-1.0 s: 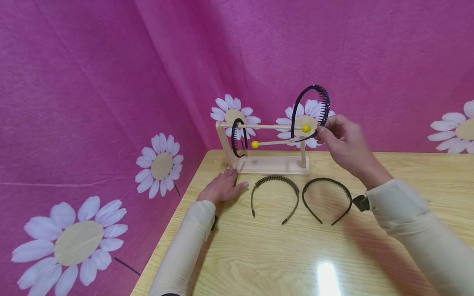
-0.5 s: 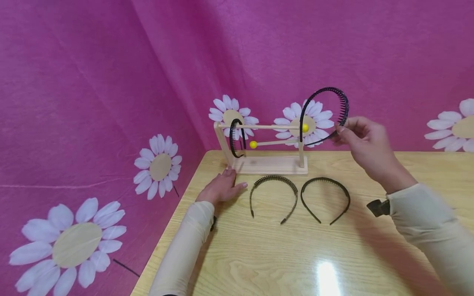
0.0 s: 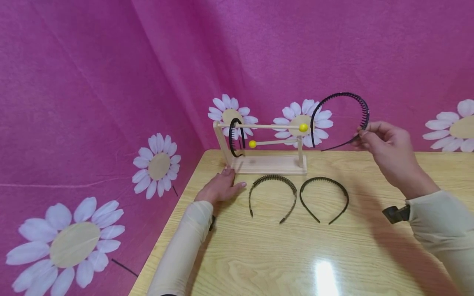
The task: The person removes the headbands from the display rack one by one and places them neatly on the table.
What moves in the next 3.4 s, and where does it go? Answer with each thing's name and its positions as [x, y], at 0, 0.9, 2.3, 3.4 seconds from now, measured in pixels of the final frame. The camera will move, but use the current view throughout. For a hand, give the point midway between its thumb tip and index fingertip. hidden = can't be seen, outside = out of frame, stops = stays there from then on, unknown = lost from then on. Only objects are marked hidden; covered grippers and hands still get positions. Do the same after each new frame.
black toothed headband: [341, 119] [359, 135] [378, 172] [382, 197]
right hand: [354, 133] [380, 142] [401, 173] [406, 194]

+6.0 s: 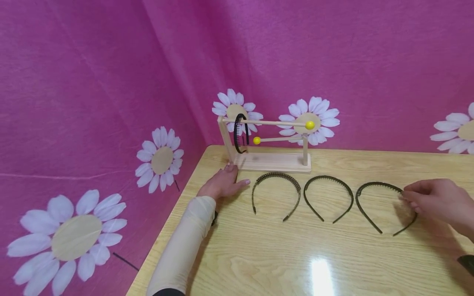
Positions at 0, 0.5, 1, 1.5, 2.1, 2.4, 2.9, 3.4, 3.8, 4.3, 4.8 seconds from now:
right hand: [399, 189] [357, 173] [316, 164] [290, 154] [263, 148] [252, 147] [240, 145] [237, 145] [240, 143] [243, 142] [245, 138]

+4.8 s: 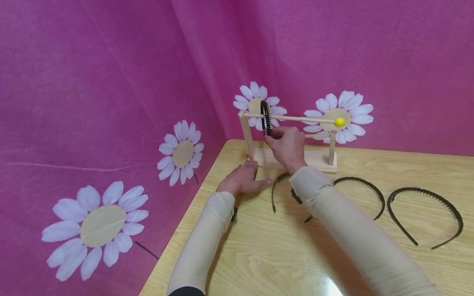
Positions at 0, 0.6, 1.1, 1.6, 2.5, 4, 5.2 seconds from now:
black toothed headband: [266, 120] [269, 114] [271, 107] [273, 104] [281, 100] [315, 128] [358, 147]
right hand: [267, 134] [269, 129] [274, 123] [276, 120] [287, 117] [339, 127] [386, 146]

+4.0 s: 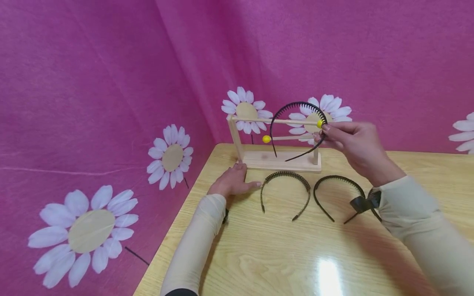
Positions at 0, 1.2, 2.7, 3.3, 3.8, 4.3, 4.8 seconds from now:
black toothed headband: [298, 129] [338, 146] [414, 174] [434, 188] [455, 201] [471, 209] outside
right hand: [320, 128] [362, 144] [471, 111] [468, 117] [471, 111] stops

